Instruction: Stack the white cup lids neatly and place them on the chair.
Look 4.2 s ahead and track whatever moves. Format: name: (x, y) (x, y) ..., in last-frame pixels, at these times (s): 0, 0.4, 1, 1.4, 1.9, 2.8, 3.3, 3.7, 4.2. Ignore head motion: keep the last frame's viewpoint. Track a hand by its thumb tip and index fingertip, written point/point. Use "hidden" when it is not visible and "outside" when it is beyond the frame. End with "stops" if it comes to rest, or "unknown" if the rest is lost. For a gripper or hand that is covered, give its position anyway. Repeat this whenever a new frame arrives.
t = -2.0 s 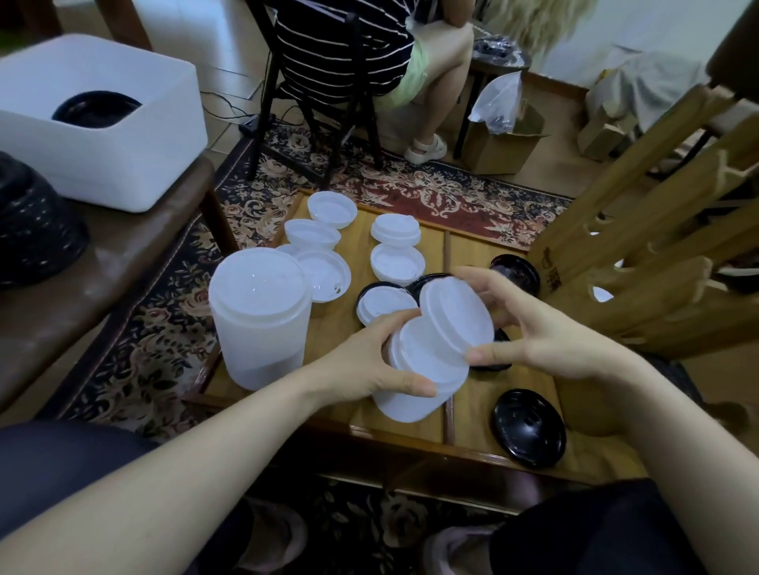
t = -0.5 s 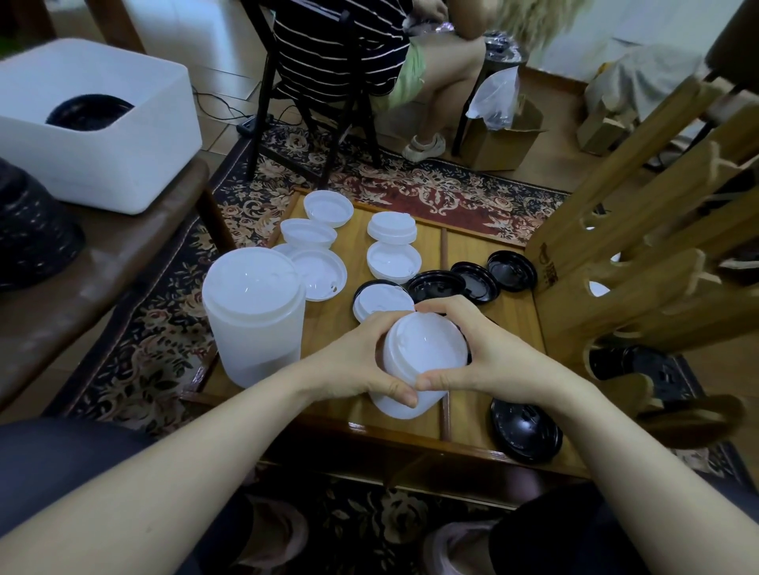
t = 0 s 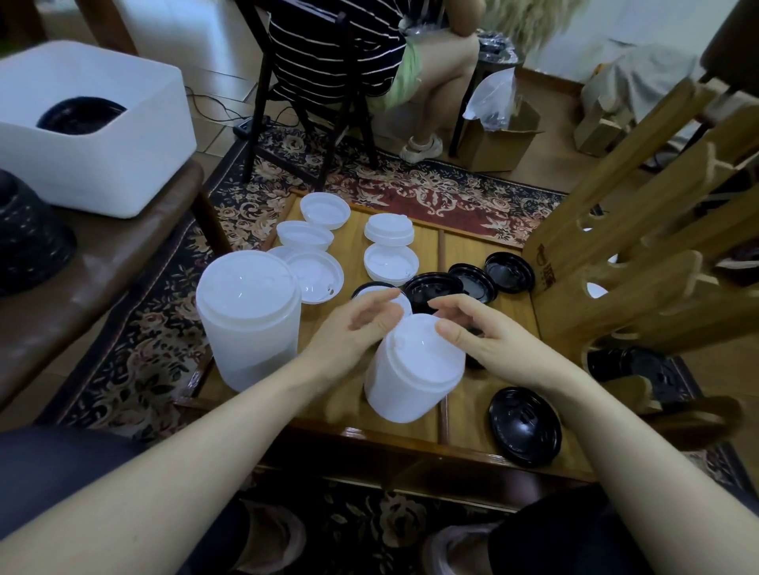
white cup lid: (385, 302) (383, 308) (416, 271) (429, 281) (457, 292) (426, 352) (426, 349) stops
left hand: (405, 305)/(403, 288) (376, 305)/(363, 294) (378, 269)/(380, 252) (403, 299)/(393, 248) (431, 329)/(417, 257) (425, 409)/(430, 323) (418, 400)/(429, 321) (427, 375)/(432, 302) (427, 375)/(435, 310)
right hand: (437, 322)/(426, 304) (424, 274)/(410, 290) (426, 264)/(430, 244) (412, 295)/(429, 236) (439, 332)/(451, 259) (428, 391)/(392, 315) (447, 389)/(422, 309) (443, 389)/(421, 316) (400, 274)/(394, 260)

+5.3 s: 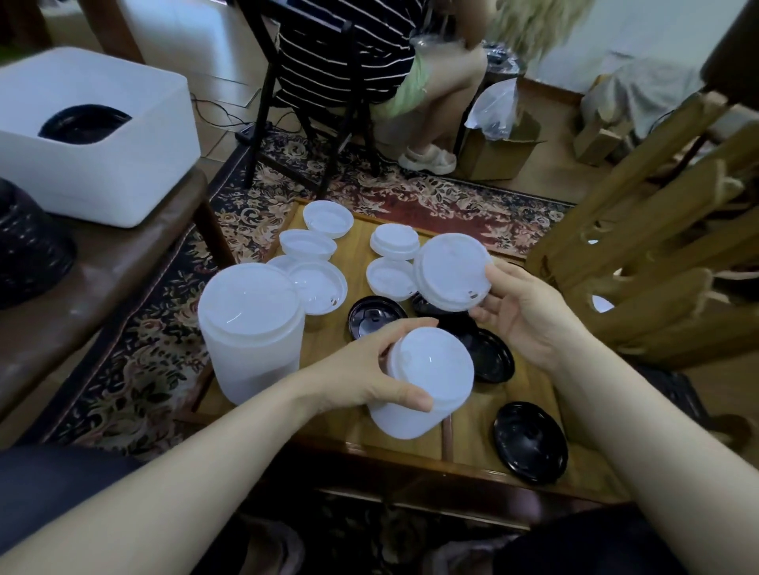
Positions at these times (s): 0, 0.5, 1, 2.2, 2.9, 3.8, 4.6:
white cup lid: (454, 272) (457, 352) (441, 355) (429, 368) (432, 360) (429, 363) (427, 363)
left hand: (435, 405)/(442, 321) (432, 406)/(438, 326) (432, 402)/(437, 326) (419, 419)/(431, 335) (445, 372)/(431, 320) (406, 347)/(414, 341) (402, 341)/(399, 351)
right hand: (482, 263)/(470, 257) (458, 350)/(475, 333) (445, 348)/(442, 298) (403, 404)/(410, 327) (447, 393)/(435, 334) (451, 367)/(431, 372) (451, 387)/(427, 378)

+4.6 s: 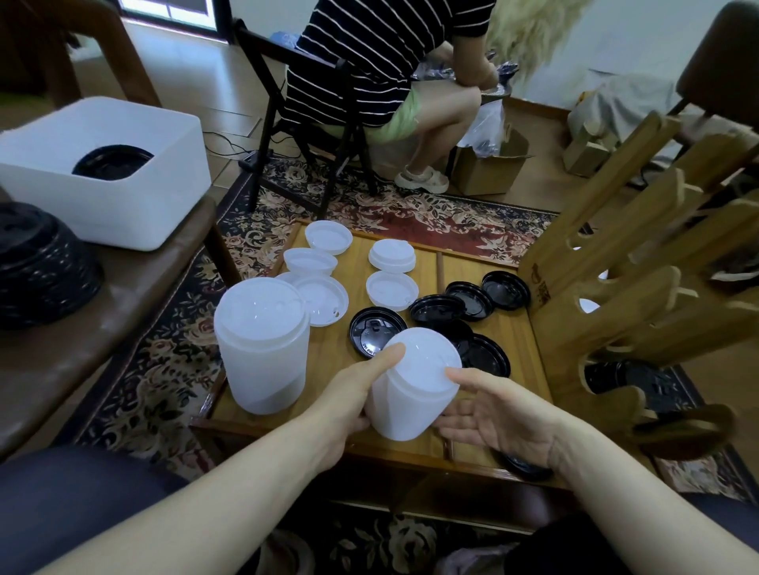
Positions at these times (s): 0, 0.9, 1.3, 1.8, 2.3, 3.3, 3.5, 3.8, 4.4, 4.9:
short stack of white cup lids: (414, 384) (409, 382) (407, 382) (415, 374) (424, 360) (386, 348) (393, 364) (384, 379) (387, 383) (385, 373)
white cup lid: (422, 362) (420, 356) (419, 358) (425, 348) (431, 325) (399, 307) (405, 328) (391, 351) stops
left hand: (400, 344)/(398, 355) (399, 339)/(395, 352) (398, 340)/(396, 351) (404, 326)/(399, 348) (404, 308)/(410, 312) (367, 310)/(353, 265) (383, 328)/(364, 289) (379, 347)/(364, 318) (357, 317)/(358, 276) (281, 265)/(288, 248)
right hand: (446, 383)/(426, 380) (444, 385)/(424, 382) (440, 384)/(419, 375) (445, 359)/(427, 364) (458, 354)/(428, 336) (435, 322)/(411, 305) (427, 343)/(414, 325) (411, 367)/(400, 347) (399, 378)/(411, 348) (399, 366)/(409, 350)

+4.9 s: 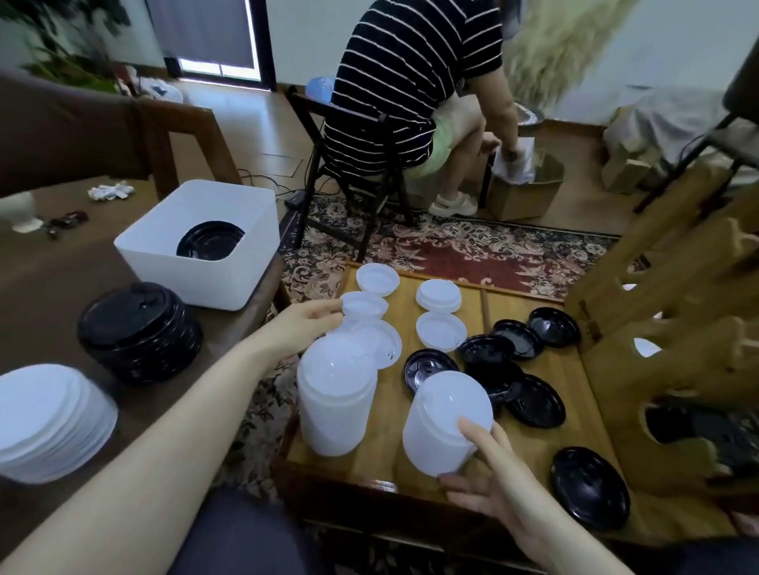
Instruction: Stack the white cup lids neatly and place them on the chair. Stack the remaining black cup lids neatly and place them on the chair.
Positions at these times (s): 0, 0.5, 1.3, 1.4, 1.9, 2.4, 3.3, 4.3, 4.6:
short stack of white cup lids: (447, 423) (445, 414) (427, 395) (422, 390) (377, 342) (348, 327) stops
white cup lid: (455, 405) (454, 400) (434, 385) (429, 381) (379, 330) (348, 317) stops
white cup lid: (376, 344) (376, 344) (419, 322) stops
white cup lid: (364, 305) (364, 305) (408, 291) stops
black cup lid: (497, 383) (497, 383) (497, 383) (497, 383) (497, 383) (497, 383) (495, 391) (480, 446) (490, 424)
left hand: (346, 320)/(350, 301) (361, 342)/(367, 320) (388, 345)/(409, 324) (383, 336)/(394, 321) (366, 322)/(380, 305) (329, 311)/(346, 290) (461, 443)/(468, 413) (471, 432)/(463, 397) (489, 438)/(481, 418)
right hand: (462, 419)/(466, 398) (460, 423)/(472, 397) (429, 397)/(449, 382) (431, 395)/(441, 377) (391, 337)/(389, 343) (367, 326)/(366, 334) (511, 410)/(496, 386) (507, 447)/(493, 439) (516, 439)/(511, 436)

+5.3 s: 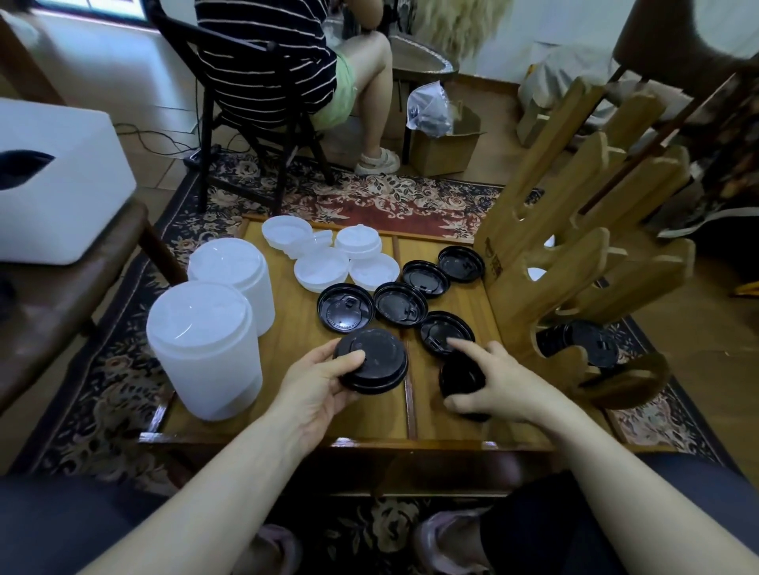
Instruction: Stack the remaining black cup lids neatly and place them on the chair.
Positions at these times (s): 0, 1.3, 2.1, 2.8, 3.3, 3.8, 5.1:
black cup lid: (370, 360) (367, 341) hidden hidden hidden hidden hidden
black cup lid: (466, 385) (401, 341) (369, 357) (365, 353) (381, 373) (353, 351) (378, 367)
black cup lid: (446, 334) (446, 334) (443, 334) (429, 325) (430, 384) hidden outside
left hand: (368, 359)/(360, 339) (367, 327)/(365, 307) (360, 348)/(359, 324) (358, 335)/(347, 308) (390, 359)/(383, 328) (352, 341)/(338, 308) (372, 354)/(370, 330)
right hand: (442, 402)/(444, 335) (371, 378)/(397, 306) (417, 360)/(432, 295) (455, 308)/(439, 307) (412, 312)/(404, 318) (422, 315)/(421, 295) outside/(391, 550)

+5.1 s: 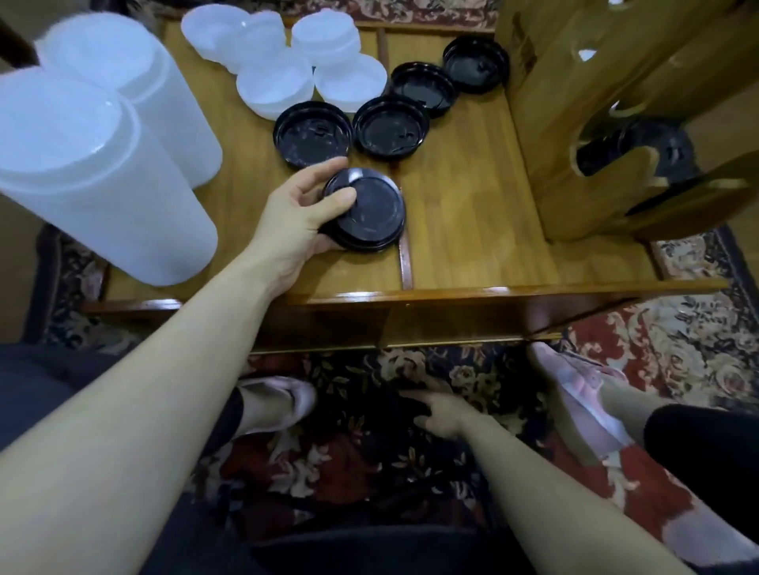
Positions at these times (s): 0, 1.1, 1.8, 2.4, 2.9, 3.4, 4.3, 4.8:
black cup lid: (362, 209) (320, 186) (319, 160) hidden hidden hidden hidden hidden
black cup lid: (397, 415) (350, 388) (322, 95) (355, 168) (360, 191) (324, 181) hidden hidden
black cup lid: (390, 127) (390, 127) (390, 127) (390, 127) (390, 127) (409, 155) (338, 178) (308, 194)
left hand: (352, 192)/(348, 160) (315, 159)/(307, 120) (290, 123)/(305, 90) (356, 154)/(355, 97) (363, 181)/(352, 135) (334, 176)/(314, 118) (337, 145)/(310, 111) (300, 167)/(269, 131)
right hand: (414, 415)/(398, 390) (371, 367)/(360, 345) (387, 157)/(372, 80) (371, 198)/(373, 57) (352, 243)/(349, 131) (413, 185)/(401, 166) (369, 148)/(368, 150) (361, 177)/(319, 143)

